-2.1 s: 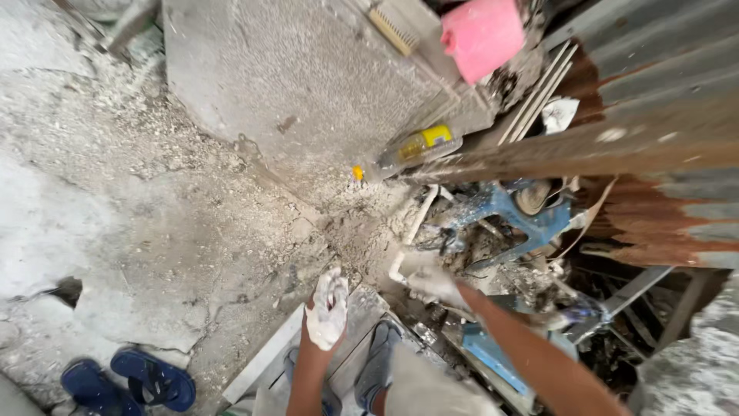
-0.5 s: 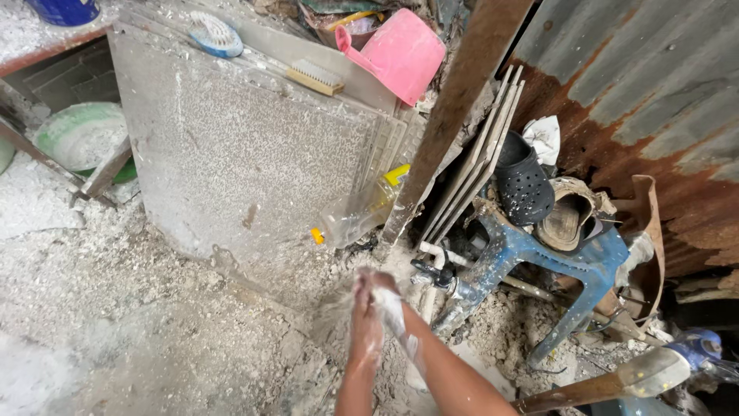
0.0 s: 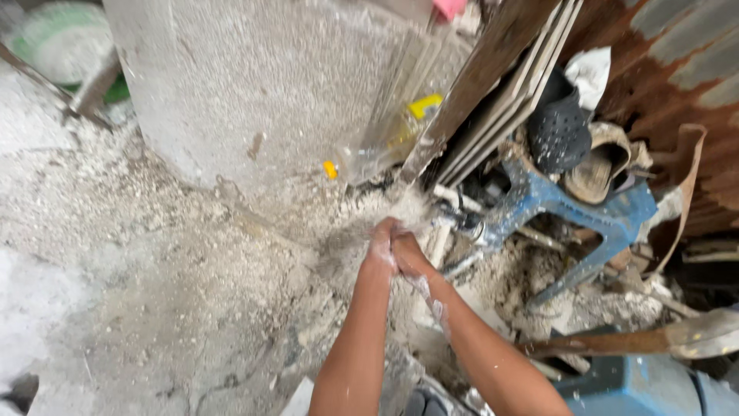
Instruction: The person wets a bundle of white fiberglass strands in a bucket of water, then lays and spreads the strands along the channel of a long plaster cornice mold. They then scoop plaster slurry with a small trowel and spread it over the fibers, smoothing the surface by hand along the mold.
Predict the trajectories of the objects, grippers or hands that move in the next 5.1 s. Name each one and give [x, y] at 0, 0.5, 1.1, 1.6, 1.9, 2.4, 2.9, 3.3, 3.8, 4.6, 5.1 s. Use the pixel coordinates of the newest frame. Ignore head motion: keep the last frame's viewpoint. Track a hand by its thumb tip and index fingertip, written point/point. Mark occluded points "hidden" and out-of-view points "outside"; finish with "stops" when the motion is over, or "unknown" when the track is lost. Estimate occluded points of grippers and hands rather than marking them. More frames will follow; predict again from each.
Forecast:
left hand: [399, 203]/[407, 210] [388, 225]/[382, 209] [422, 221]/[406, 220] [399, 209]/[398, 218] [409, 246]/[410, 236] [497, 252]/[485, 256] outside/[77, 341] unknown
right hand: [379, 221]/[374, 232] [358, 213]/[359, 225] [362, 198]/[360, 210] [374, 254]/[392, 231] [376, 209]/[378, 216] [410, 254]/[390, 256] [75, 315]/[62, 368] unknown

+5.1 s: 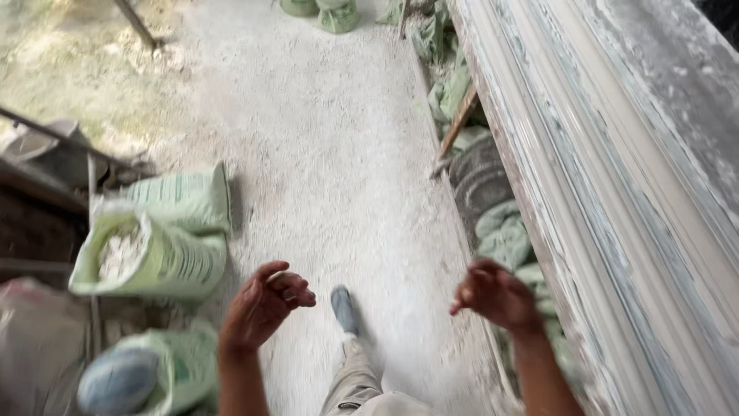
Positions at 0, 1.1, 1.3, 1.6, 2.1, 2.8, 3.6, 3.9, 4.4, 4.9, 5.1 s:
left hand: [264, 281]/[289, 262] [307, 54]/[301, 60] [300, 42]/[296, 44] [307, 2]/[300, 3] outside outside [331, 8]/[331, 8] outside outside outside outside
right hand: [504, 277]/[474, 269] [376, 53]/[388, 52] [375, 39]/[385, 37] [382, 19]/[389, 35] outside outside outside outside outside outside outside

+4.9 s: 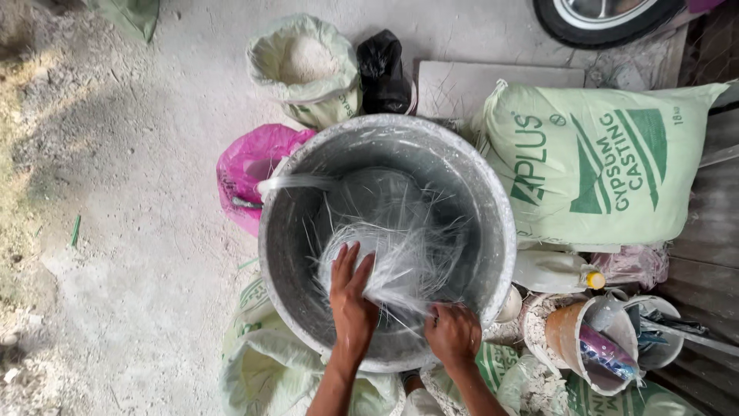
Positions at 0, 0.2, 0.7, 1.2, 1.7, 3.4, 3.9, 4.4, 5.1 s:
bundle of white fiberglass strands: [383, 263] [389, 262] [394, 283] [400, 278] [403, 280] [397, 234] [408, 258] [430, 275] [524, 381]
left hand: [365, 286]/[373, 254] [377, 288]/[379, 252] [383, 293]/[383, 252] [387, 279]/[376, 245] [391, 268]/[387, 239] [381, 239]/[382, 229] [385, 270]/[397, 237] [394, 265]/[413, 240] [486, 291]/[546, 271]
right hand: [433, 311]/[434, 308] [437, 310]/[439, 311] [434, 331]/[438, 317] [435, 316]/[444, 321] [440, 312]/[445, 309] unknown

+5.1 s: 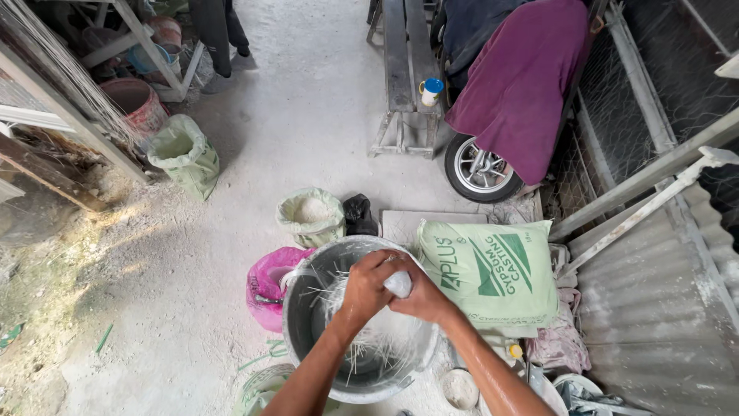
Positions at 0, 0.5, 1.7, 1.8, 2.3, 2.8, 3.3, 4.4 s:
bundle of white fiberglass strands: [395, 295] [418, 269] [556, 189] [499, 240] [376, 397] outside outside hidden
left hand: [389, 281]/[402, 264] [408, 305]/[378, 239] [388, 307]/[369, 281] [384, 292]/[372, 277] outside/[367, 404] outside outside outside
right hand: [387, 301]/[387, 253] [414, 272]/[421, 251] [538, 189]/[569, 160] [490, 233]/[513, 210] [377, 390]/[382, 366] outside outside unknown

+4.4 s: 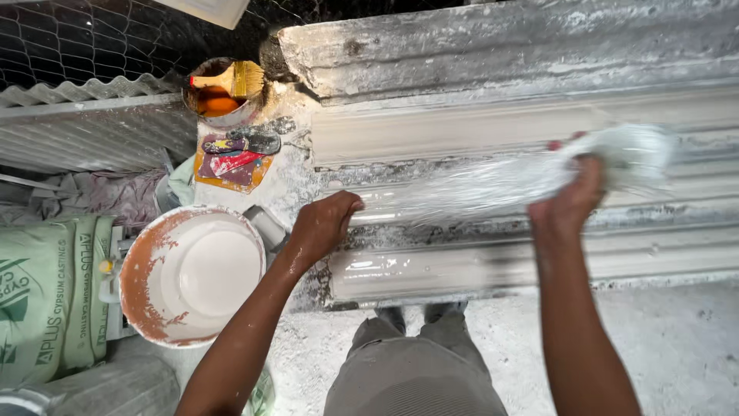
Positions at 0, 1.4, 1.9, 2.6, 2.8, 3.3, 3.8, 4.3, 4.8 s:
bundle of white fiberglass strands: [572, 168] [522, 192] [557, 196] [567, 186] [688, 134] [632, 164] [675, 166] outside outside
left hand: [353, 209]/[358, 206] [398, 223]/[402, 220] [395, 211]/[383, 194] [460, 218]/[451, 208] [457, 220]/[462, 214] [532, 218]/[528, 216] [515, 208]/[498, 193] [480, 211]/[460, 203] [502, 207]/[490, 205]
right hand: [586, 155]/[587, 141] [530, 183]/[530, 165] [567, 177]/[561, 165] [588, 168]/[581, 157] [694, 118]/[683, 105] [648, 150]/[644, 139] [648, 160]/[649, 162] outside outside

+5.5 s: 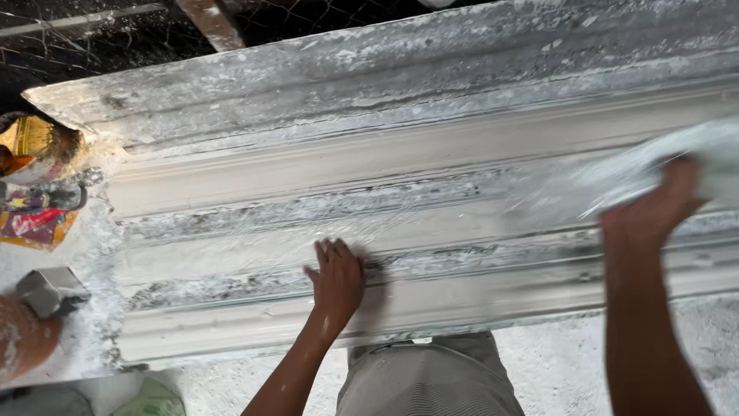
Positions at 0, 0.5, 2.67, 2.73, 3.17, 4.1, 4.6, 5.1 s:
bundle of white fiberglass strands: [652, 168] [685, 138] outside outside outside outside outside outside
left hand: [372, 260]/[353, 241] [398, 244]/[389, 242] [606, 235]/[603, 238] [575, 229]/[570, 232] [658, 235]/[650, 231] [629, 216]/[607, 208] [662, 212]/[632, 207] [737, 209]/[725, 209]
right hand: [677, 163]/[668, 154] [707, 131]/[685, 128] outside outside outside outside outside outside

